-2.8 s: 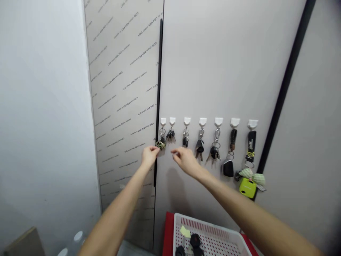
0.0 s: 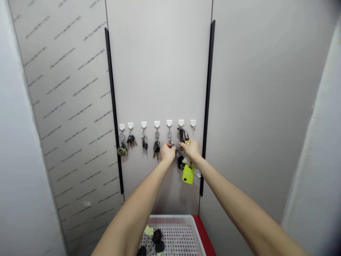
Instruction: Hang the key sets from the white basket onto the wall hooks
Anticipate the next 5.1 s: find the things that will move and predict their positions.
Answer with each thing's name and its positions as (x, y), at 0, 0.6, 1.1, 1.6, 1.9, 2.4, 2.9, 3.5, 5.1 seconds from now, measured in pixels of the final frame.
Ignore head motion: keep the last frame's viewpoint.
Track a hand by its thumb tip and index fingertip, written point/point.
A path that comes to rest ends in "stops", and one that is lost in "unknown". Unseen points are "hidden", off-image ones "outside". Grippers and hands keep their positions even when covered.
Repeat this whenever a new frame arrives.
bunch of black-headed keys: (131, 139) (131, 139) (131, 139) (131, 139) (131, 139) (131, 139) (131, 139) (131, 139) (149, 169)
small key set with black head: (144, 142) (144, 142) (144, 142) (144, 142) (143, 141) (148, 141) (146, 152) hidden hidden
black-headed keys on metal clip: (157, 146) (157, 146) (157, 146) (157, 146) (156, 146) (154, 128) (153, 159) hidden hidden
keys on large ring with metal clip: (170, 143) (167, 131) (166, 247) (155, 252) hidden hidden hidden hidden hidden
black car fob with braided strap: (181, 151) (181, 143) (186, 202) (165, 243) hidden hidden hidden hidden hidden
black lanyard keychain with neon tag: (188, 162) (191, 147) (195, 206) (167, 239) stops
left hand: (175, 147)/(172, 148) (167, 124)/(168, 126) (165, 232)/(170, 231) (135, 172)/(132, 163) (143, 146)/(129, 138) (145, 141)/(145, 143) (146, 155)/(149, 157) (124, 178)/(125, 171) unknown
right hand: (181, 141)/(183, 143) (184, 127)/(188, 131) (183, 183)/(187, 189) (167, 204)/(167, 203) (154, 146)/(158, 144) (151, 125)/(152, 126) (148, 155)/(149, 158) (148, 191)/(147, 194) (151, 163)/(152, 162)

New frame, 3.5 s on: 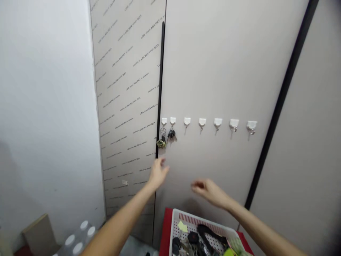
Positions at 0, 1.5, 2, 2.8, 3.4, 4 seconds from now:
key bunch with yellow-green rings: (161, 142) hidden (174, 132) (191, 245) stops
bunch of black-headed keys: (172, 134) (194, 167) (203, 175) hidden hidden hidden
right hand: (194, 190)/(191, 191) (200, 162)/(200, 161) (210, 171)/(210, 171) (217, 224)/(215, 229) (242, 162)/(239, 186) (225, 198)/(232, 218)

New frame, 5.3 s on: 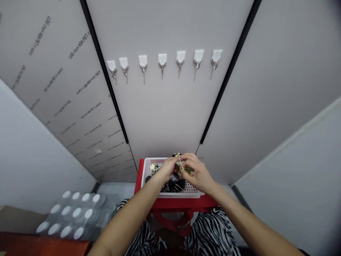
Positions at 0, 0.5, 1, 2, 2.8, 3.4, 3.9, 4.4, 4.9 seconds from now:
black lanyard keychain with neon tag: (181, 165) (182, 172) (186, 167) (202, 134) (211, 99) (212, 107) (201, 112) stops
left hand: (181, 157)/(181, 162) (180, 156)/(180, 158) (182, 156)/(181, 157) (201, 118)/(201, 121) (211, 82)/(211, 87) (191, 124)/(193, 123) (164, 172)/(167, 169) (163, 177)/(170, 170) (166, 178)/(169, 172)
right hand: (184, 170)/(182, 172) (186, 167)/(188, 171) (188, 148)/(189, 147) (204, 108)/(205, 108) (217, 59)/(220, 61) (215, 87)/(219, 79) (176, 173)/(173, 170) (173, 173)/(171, 172) (184, 189)/(179, 183)

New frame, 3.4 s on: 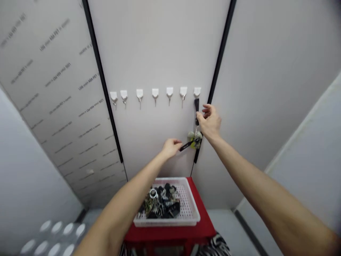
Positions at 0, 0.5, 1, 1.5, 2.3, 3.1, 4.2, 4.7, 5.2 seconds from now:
black car fob with braided strap: hidden hidden hidden hidden (177, 181) (170, 167) (180, 123) stops
left hand: (181, 145)/(183, 145) (156, 194)/(160, 191) (156, 200)/(162, 191) (158, 201)/(162, 195) (165, 191)/(166, 180) (173, 167)/(173, 166) (177, 131)/(176, 128) (158, 190)/(161, 186) (159, 197)/(162, 193)
right hand: (197, 116)/(200, 109) (168, 195)/(166, 191) (166, 195)/(164, 195) (177, 214)/(172, 207) (177, 181)/(177, 178) (173, 155)/(174, 153) (183, 112)/(185, 110) (171, 190)/(168, 187) (168, 199)/(166, 199)

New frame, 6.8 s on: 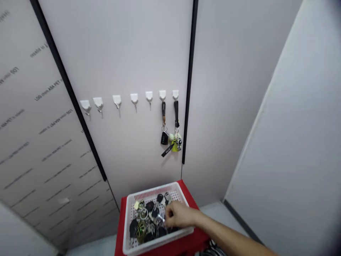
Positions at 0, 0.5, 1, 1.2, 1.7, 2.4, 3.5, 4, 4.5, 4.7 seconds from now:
bunch of black-headed keys: hidden hidden hidden hidden hidden hidden (156, 209) (155, 212) (147, 223) (147, 215)
black-headed keys on metal clip: (161, 218) (161, 177) (160, 134) (154, 121) stops
right hand: (167, 224)/(166, 224) (170, 222)/(166, 219) (157, 127)/(156, 129) (150, 111)/(150, 115) (150, 111)/(148, 115) (159, 204)/(155, 201) (164, 193)/(162, 194) (160, 212)/(157, 209) (158, 209)/(160, 211) (157, 200)/(161, 201)

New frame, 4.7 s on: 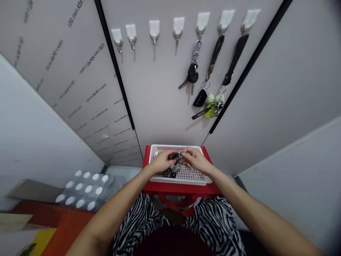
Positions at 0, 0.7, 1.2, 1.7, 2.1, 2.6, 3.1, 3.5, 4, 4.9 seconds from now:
bunch of black-headed keys: (178, 159) (188, 158) (188, 158) (188, 158) (188, 158) (188, 158) (184, 158) (182, 160) (184, 162) (184, 167)
small key set with black head: hidden hidden hidden (172, 155) (172, 155) (172, 155) (172, 154) (172, 154) (172, 157) (160, 125)
keys on large ring with metal clip: hidden (181, 171) (180, 154) (174, 111) (176, 75) (177, 78) (174, 78) stops
left hand: (174, 161)/(178, 155) (167, 157)/(169, 149) (180, 156)/(183, 155) (175, 93)/(177, 104) (177, 42)/(175, 58) (177, 68)/(174, 70) (169, 155)/(170, 152) (168, 158)/(171, 150) (169, 154)/(172, 154) (163, 127)/(166, 126)
right hand: (181, 153)/(185, 156) (183, 174)/(179, 170) (182, 143)/(184, 146) (175, 86)/(178, 86) (175, 35)/(177, 34) (177, 50)/(176, 51) (185, 155)/(181, 154) (185, 157)/(181, 156) (184, 155)/(183, 153) (167, 121)/(167, 125)

